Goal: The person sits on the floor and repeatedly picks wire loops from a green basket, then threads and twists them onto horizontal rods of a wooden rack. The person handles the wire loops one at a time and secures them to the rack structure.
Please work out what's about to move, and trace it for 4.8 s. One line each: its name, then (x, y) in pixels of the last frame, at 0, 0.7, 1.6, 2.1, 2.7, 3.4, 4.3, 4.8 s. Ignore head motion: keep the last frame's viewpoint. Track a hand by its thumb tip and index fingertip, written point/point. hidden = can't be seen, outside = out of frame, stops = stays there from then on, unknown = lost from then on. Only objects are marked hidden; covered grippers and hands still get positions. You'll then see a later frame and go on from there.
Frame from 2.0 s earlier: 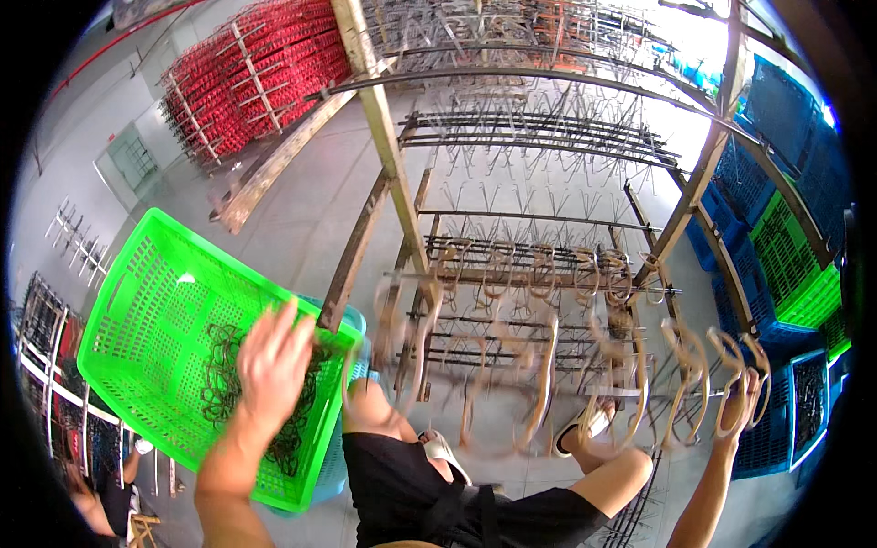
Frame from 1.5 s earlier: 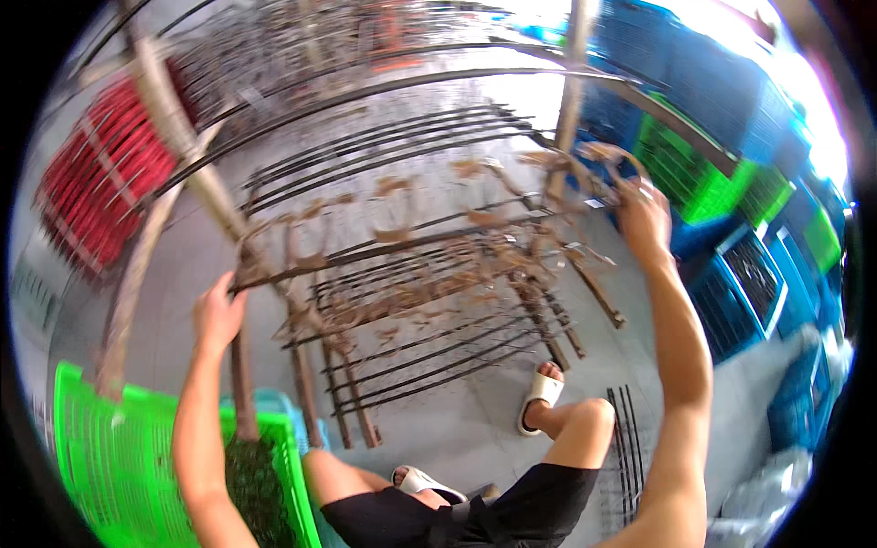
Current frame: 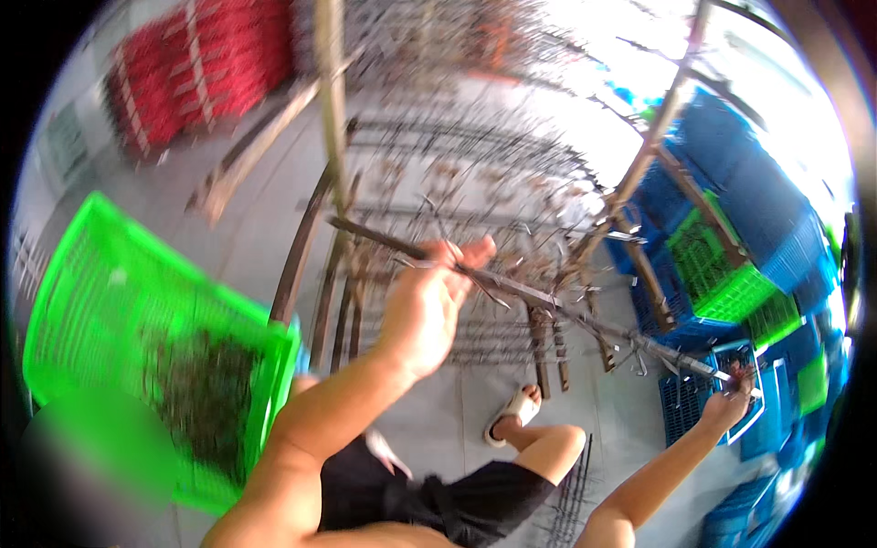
black metal rod with wire prongs: (548, 303) (508, 356) (491, 346) (476, 348) stops
brown eyeglass frame: hidden hidden hidden (228, 374) (234, 364) (242, 359) (603, 322) (593, 323)
brown eyeglass frame: hidden hidden hidden (228, 378) (229, 381) (248, 400) (382, 423) (377, 418)
brown eyeglass frame: hidden hidden hidden (228, 378) (229, 381) (248, 400) (381, 425) (377, 418)
brown eyeglass frame: hidden hidden hidden (228, 378) (229, 381) (248, 400) (381, 425) (377, 418)
left hand: (437, 244)/(450, 251) (373, 350)/(376, 350) (226, 433)/(222, 429) (204, 361)/(206, 361) (234, 386)/(211, 363) (234, 398)/(243, 386) (374, 415)/(384, 390) (369, 402)/(367, 404)
right hand: (747, 379)/(751, 366) (620, 359)/(622, 352) (600, 355)/(604, 344) (321, 418)/(322, 403) (261, 377)/(257, 385) (264, 362)/(260, 368) (611, 330)/(608, 328) (607, 329)/(603, 324)

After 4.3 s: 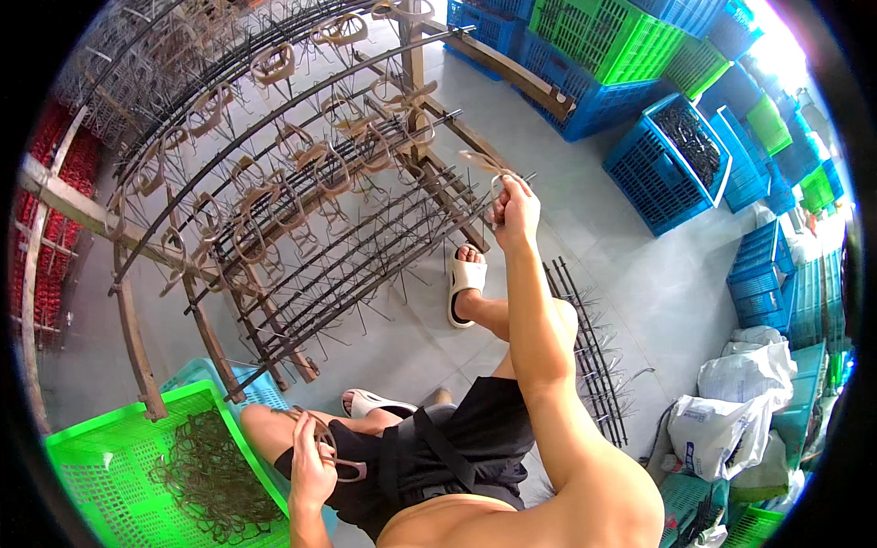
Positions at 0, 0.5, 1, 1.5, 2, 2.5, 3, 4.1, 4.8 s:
brown eyeglass frame: (489, 175) (477, 185) (465, 186) (463, 194) (449, 203) (455, 198) (462, 196) (473, 203) (473, 203)
brown eyeglass frame: (333, 452) (326, 449) (352, 435) (357, 424) (358, 413) (374, 403) (382, 395) (424, 219) (419, 226)
brown eyeglass frame: (333, 455) (326, 449) (347, 438) (352, 430) (351, 422) (363, 417) (367, 419) (380, 411) (376, 414)
brown eyeglass frame: (333, 455) (326, 449) (347, 438) (352, 430) (351, 422) (363, 417) (367, 419) (380, 411) (376, 414)
left hand: (322, 449)/(308, 423) (307, 442)/(309, 444) (325, 446)/(330, 441) (336, 442)/(336, 432) (328, 429)/(332, 420) (347, 422)/(349, 410) (348, 421)/(356, 411) (366, 414)/(375, 408) (363, 433)/(370, 421)
right hand: (505, 180)/(499, 180) (498, 182)/(489, 179) (486, 183)/(477, 181) (482, 187)/(475, 185) (468, 199)/(463, 197) (471, 195)/(467, 192) (485, 187)/(496, 179) (443, 212)/(433, 210) (430, 219)/(424, 217)

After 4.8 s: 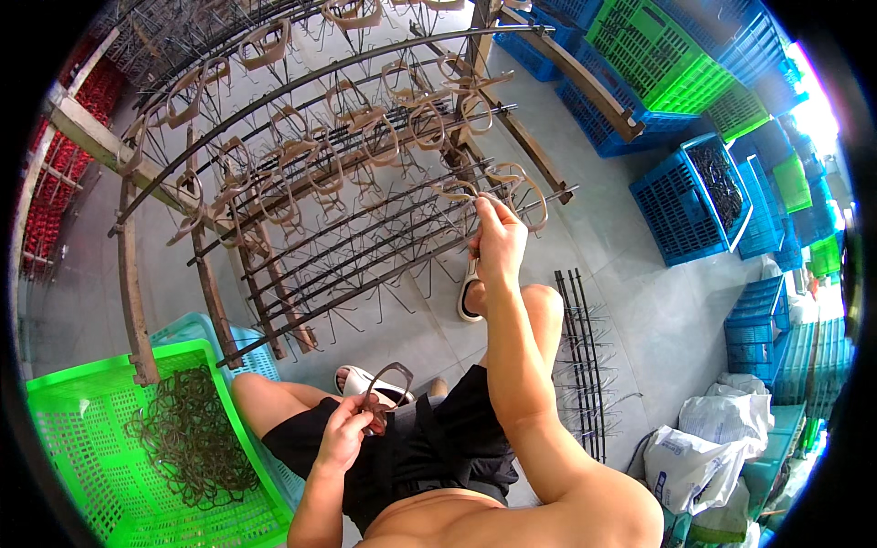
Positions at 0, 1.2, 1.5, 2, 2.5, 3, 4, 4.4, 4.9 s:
brown eyeglass frame: (469, 205) (483, 219) stops
brown eyeglass frame: (384, 393) (382, 397) (366, 411) (415, 374) (433, 239) (409, 237) (408, 240) stops
brown eyeglass frame: (384, 393) (367, 407) (354, 418) (344, 418) (358, 391) (360, 377) (359, 387) (358, 389) (352, 392)
left hand: (368, 412)/(376, 400) (357, 410)/(349, 387) (342, 421)/(336, 406) (296, 413)/(292, 395) (334, 418)/(343, 412) (343, 411)/(349, 405) (338, 417)/(341, 414) (337, 421)/(341, 418) (332, 421)/(335, 417)
right hand: (483, 201)/(475, 198) (378, 408)/(383, 397) (365, 423)/(367, 417) (399, 369)/(396, 363) (441, 231)/(433, 243) (413, 239)/(412, 249) (412, 259)/(413, 248) (420, 257)/(421, 248) (415, 262)/(417, 252)

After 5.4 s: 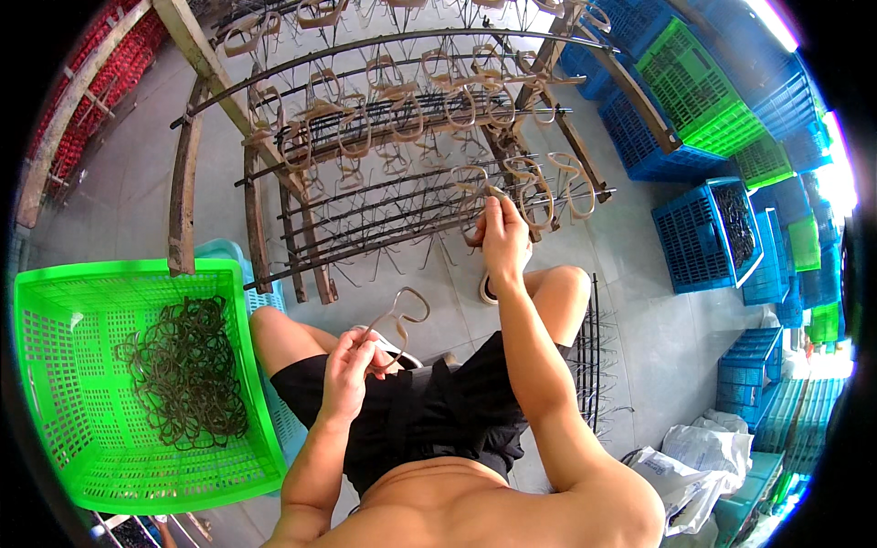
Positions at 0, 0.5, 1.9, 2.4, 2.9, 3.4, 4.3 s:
black metal rod with wire prongs: (429, 229) (429, 229) (430, 233) (417, 231) (407, 239) (369, 259) (344, 297)
brown eyeglass frame: (397, 321) (333, 275) (430, 211) (414, 211) (416, 214) (418, 233) (418, 233)
left hand: (368, 343)/(376, 339) (299, 306)/(306, 291) (274, 257)/(279, 256) (273, 260)/(278, 256) (272, 262)/(278, 258) (261, 280)/(267, 277) (199, 356)/(194, 353)
right hand: (487, 204)/(486, 207) (413, 267)/(405, 267) (443, 201)/(430, 214) (418, 207)/(419, 206) (421, 208)/(418, 219) (416, 214)/(409, 228) (318, 361)/(311, 342)

